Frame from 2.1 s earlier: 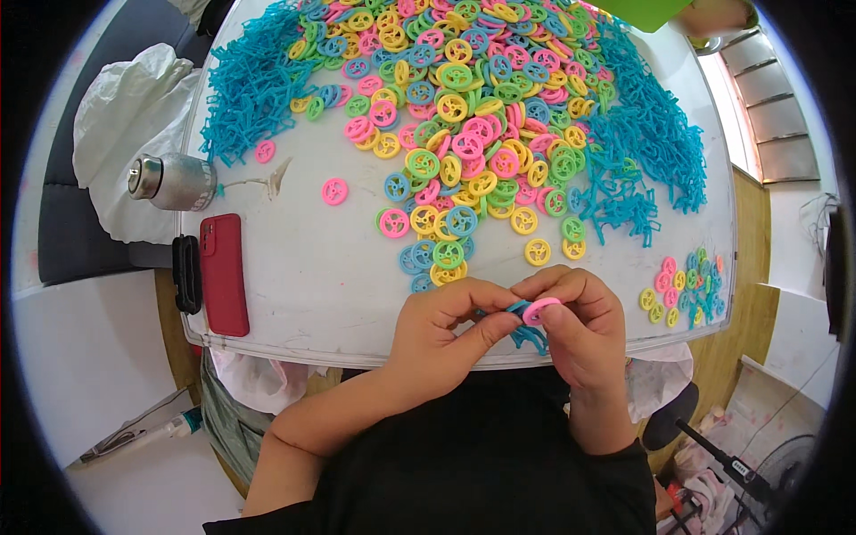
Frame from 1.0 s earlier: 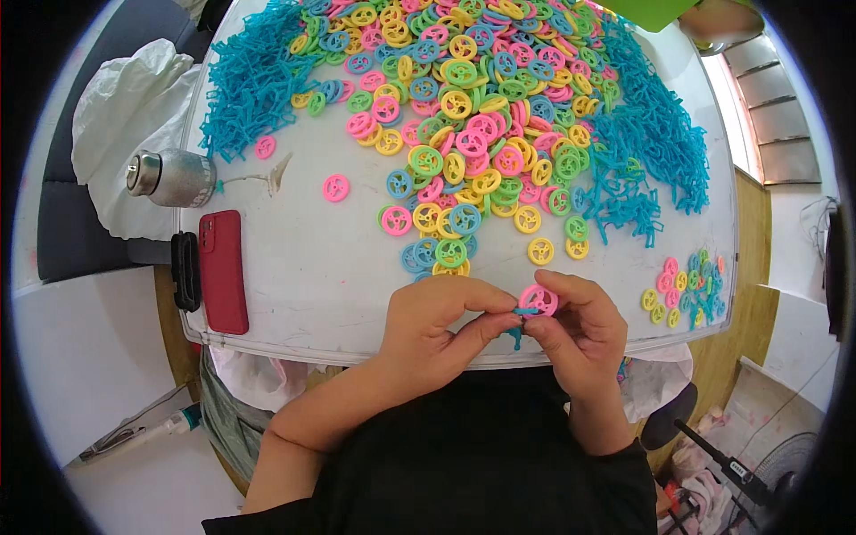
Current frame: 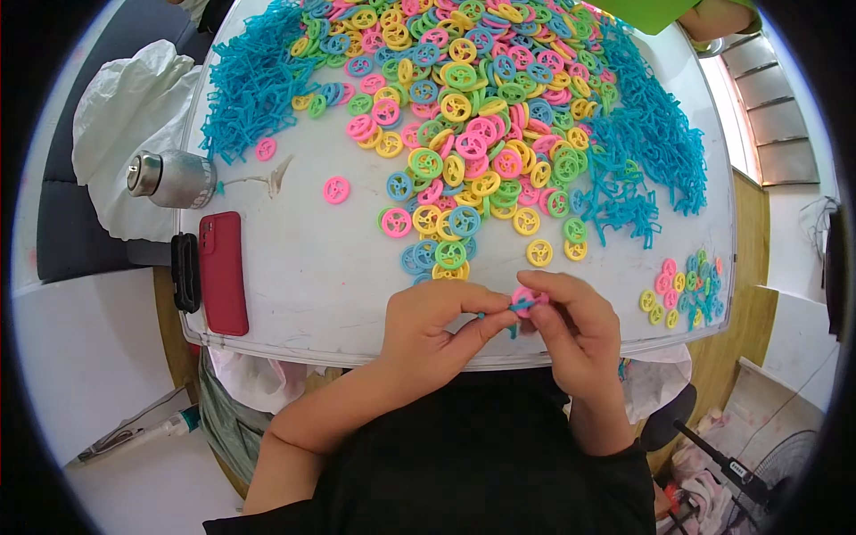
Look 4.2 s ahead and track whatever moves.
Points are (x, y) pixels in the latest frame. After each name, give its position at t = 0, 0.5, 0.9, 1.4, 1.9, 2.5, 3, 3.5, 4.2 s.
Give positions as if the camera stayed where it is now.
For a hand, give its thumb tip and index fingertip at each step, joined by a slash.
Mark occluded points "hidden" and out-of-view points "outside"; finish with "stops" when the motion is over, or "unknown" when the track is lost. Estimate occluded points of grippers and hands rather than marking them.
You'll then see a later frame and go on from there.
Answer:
teal plastic toy frame: (518, 313) (503, 345) (511, 310) (500, 295) (515, 280) (500, 286) (520, 299) (499, 298) (637, 401)
pink plastic wheel: (530, 301) (520, 319) (494, 346) (486, 337) (498, 324) (496, 332) (493, 336) (489, 340) (638, 411)
pink plastic wheel: hidden hidden hidden hidden (538, 292) (539, 292) (539, 288) (530, 297) (647, 395)
left hand: (502, 316)/(500, 304) (500, 311)/(495, 299) (508, 335)/(510, 305) (499, 308)/(503, 287) (510, 301)/(513, 276) (495, 304)/(505, 287) (510, 313)/(510, 290) (510, 320)/(496, 276) (522, 350)/(535, 315)
right hand: (525, 319)/(524, 274) (510, 360)/(515, 349) (543, 296)/(534, 290) (563, 188)/(562, 170) (545, 295)/(540, 283) (547, 280)/(544, 280) (551, 286)/(549, 262) (532, 312)/(535, 275) (645, 396)/(653, 381)

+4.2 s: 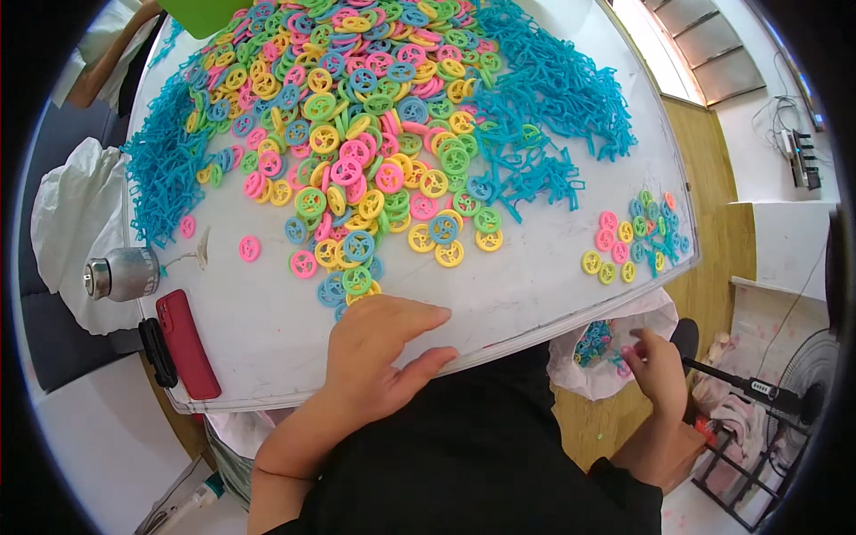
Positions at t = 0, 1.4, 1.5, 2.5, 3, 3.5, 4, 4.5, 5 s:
teal plastic toy frame: hidden (442, 344) (444, 341) (425, 307) (429, 320) (450, 324) (421, 318) (436, 341) (443, 334)
green plastic wheel: (487, 221) (487, 221) (487, 221) (463, 290) (453, 309) (474, 299) (450, 328) (457, 372) (462, 350)
green plastic wheel: (465, 202) (465, 202) (465, 202) (465, 202) (465, 202) (465, 202) (461, 258) (455, 331) (452, 314)
left hand: (449, 353)/(444, 318) (444, 360)/(449, 333) (444, 357)/(449, 329) (434, 322)/(437, 302) (439, 337)/(422, 297) (449, 370)/(449, 335) (412, 329)/(412, 301) (428, 335)/(419, 316) (431, 328)/(431, 314)
right hand: (626, 354)/(630, 337) (496, 272)/(497, 250) (495, 252)/(498, 230) (464, 285)/(462, 282) (461, 328)/(444, 289) (484, 287)/(461, 276) (482, 211)/(459, 191) (470, 327)/(456, 321) (456, 317)/(447, 302)

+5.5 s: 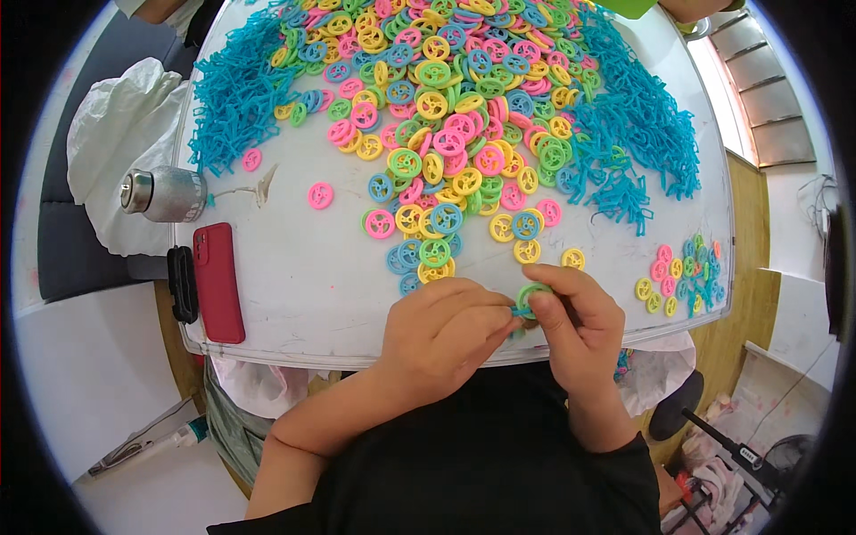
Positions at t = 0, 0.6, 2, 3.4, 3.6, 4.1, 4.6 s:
green plastic wheel: (532, 298) (531, 315) (532, 321) hidden hidden hidden hidden
teal plastic toy frame: hidden hidden hidden hidden (611, 236) (518, 346) (491, 310)
left hand: (509, 317)/(510, 312) (516, 340)/(514, 322) (508, 337)/(501, 320) (479, 338)/(489, 333) (483, 334)/(490, 323) (502, 363)/(509, 340) (484, 326)/(489, 305)
right hand: (532, 296)/(532, 281) (534, 307)/(534, 278) (532, 341)/(532, 302) (630, 225)/(625, 215) (616, 245)/(618, 237) (531, 345)/(535, 327) (532, 278)/(532, 256)

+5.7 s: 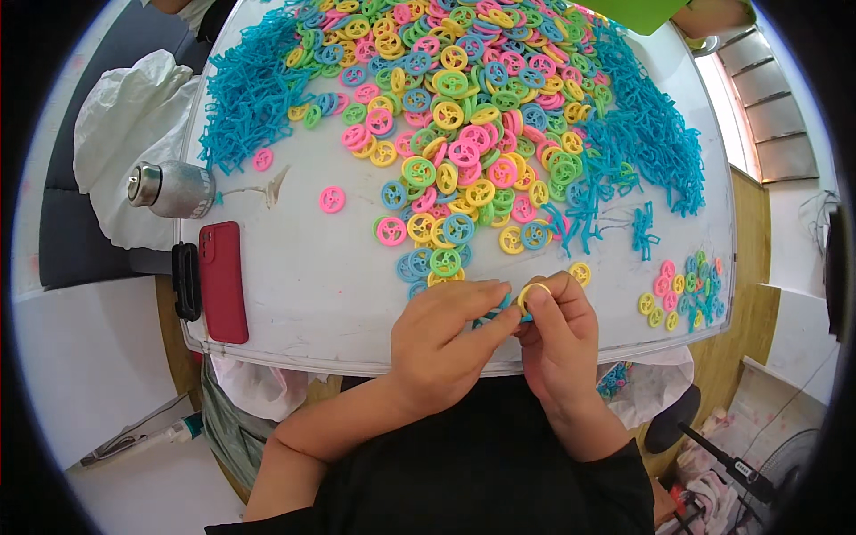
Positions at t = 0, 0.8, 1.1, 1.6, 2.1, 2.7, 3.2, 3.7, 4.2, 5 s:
teal plastic toy frame: (500, 312) (503, 321) (498, 322) (478, 338) (499, 348) (516, 337) (515, 339) (510, 336) (626, 400) hidden
yellow plastic wheel: (534, 298) (526, 319) (530, 320) (502, 337) (516, 363) (512, 359) (509, 356) (503, 357) hidden hidden
yellow plastic wheel: (512, 239) (512, 239) (512, 239) (515, 254) (523, 292) (533, 321) (530, 324) (523, 324) (644, 400) hidden
left hand: (506, 324)/(513, 309) (503, 338)/(495, 300) (505, 372)/(509, 333) (460, 340)/(489, 314) (487, 349)/(497, 332) (503, 342)/(510, 325) (501, 343)/(502, 327) (493, 341)/(490, 322) (515, 396)/(530, 359) (480, 342)/(491, 336)
right hand: (539, 291)/(535, 292) (521, 330)/(517, 297) (534, 324)/(519, 299) (518, 288)/(514, 257) (534, 308)/(531, 284) (534, 314)/(529, 315) (530, 327)/(532, 286) (521, 342)/(527, 306) (639, 416)/(640, 396) (560, 243)/(567, 220)

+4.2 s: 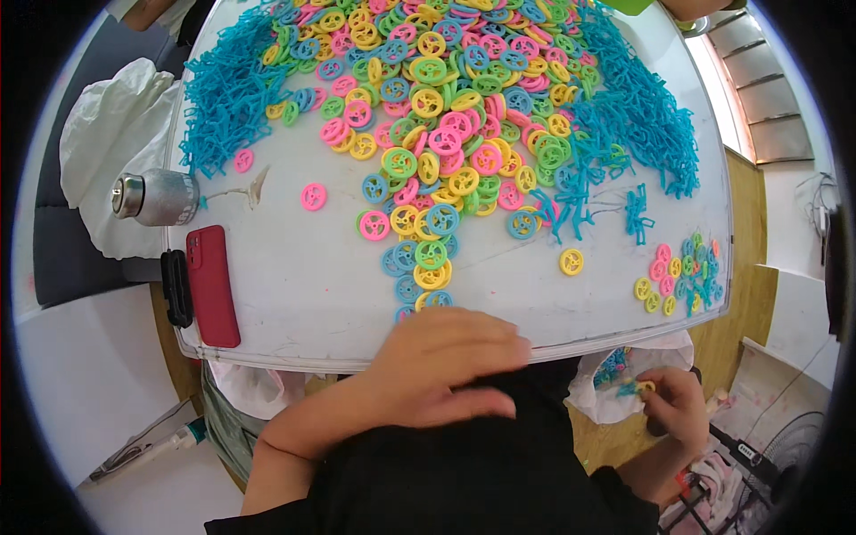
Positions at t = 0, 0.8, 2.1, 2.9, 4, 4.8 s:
teal plastic toy frame: (547, 214) (548, 216) (501, 324) (460, 316) (486, 312) (480, 321)
blue plastic wheel: (523, 225) (523, 225) (523, 225) (523, 225) (519, 301) (508, 315)
left hand: (509, 390)/(524, 352) (472, 334)/(482, 329) (489, 340)/(500, 321) (461, 330)/(465, 309) (491, 328)/(497, 308) (493, 330)/(479, 289)
right hand: (641, 405)/(641, 385) (554, 229)/(560, 205) (542, 216)/(541, 186) (518, 253)/(526, 216) (528, 292)/(525, 295) (519, 328)/(507, 290)

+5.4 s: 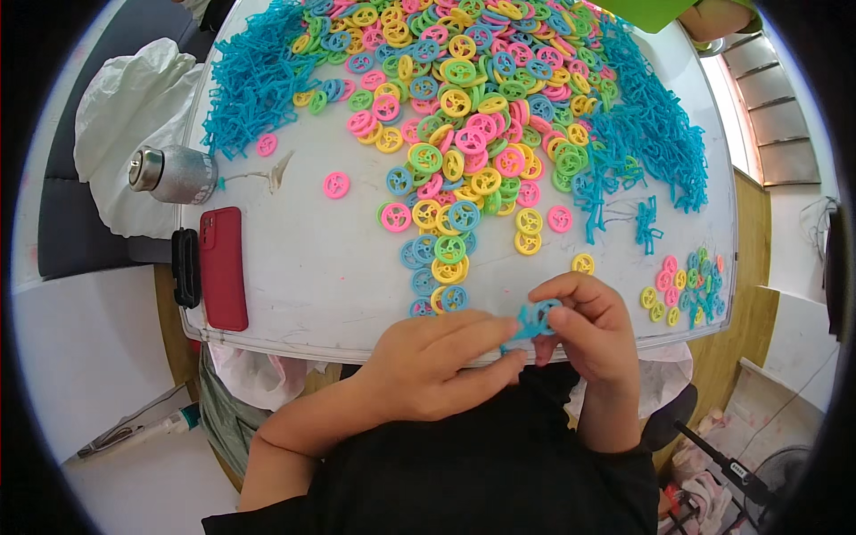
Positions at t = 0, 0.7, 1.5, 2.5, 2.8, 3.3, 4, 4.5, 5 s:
teal plastic toy frame: (519, 329) (481, 311) (518, 313) (520, 333) (517, 330) (528, 339) hidden hidden hidden
blue plastic wheel: (544, 317) (511, 326) hidden (511, 351) (509, 348) hidden hidden hidden hidden
blue plastic wheel: (464, 217) (491, 220) (531, 296) (532, 320) (530, 321) (540, 338) hidden hidden hidden
teal plastic toy frame: hidden hidden hidden hidden hidden hidden hidden (626, 234) (512, 315)
left hand: (501, 364)/(511, 341) (472, 314)/(479, 290) (501, 316)/(503, 301) (507, 333)/(505, 318) (501, 334)/(501, 319) (513, 348)/(515, 327) (497, 334)/(515, 321) (484, 326)/(498, 307) (498, 334)/(511, 308)
right hand: (548, 310)/(530, 293) (520, 232)/(505, 206) (529, 294)/(527, 284) (528, 344)/(523, 297) (523, 345)/(521, 297) (538, 347)/(527, 317) (646, 342)/(656, 330) (616, 269)/(623, 262) (562, 262)/(562, 242)

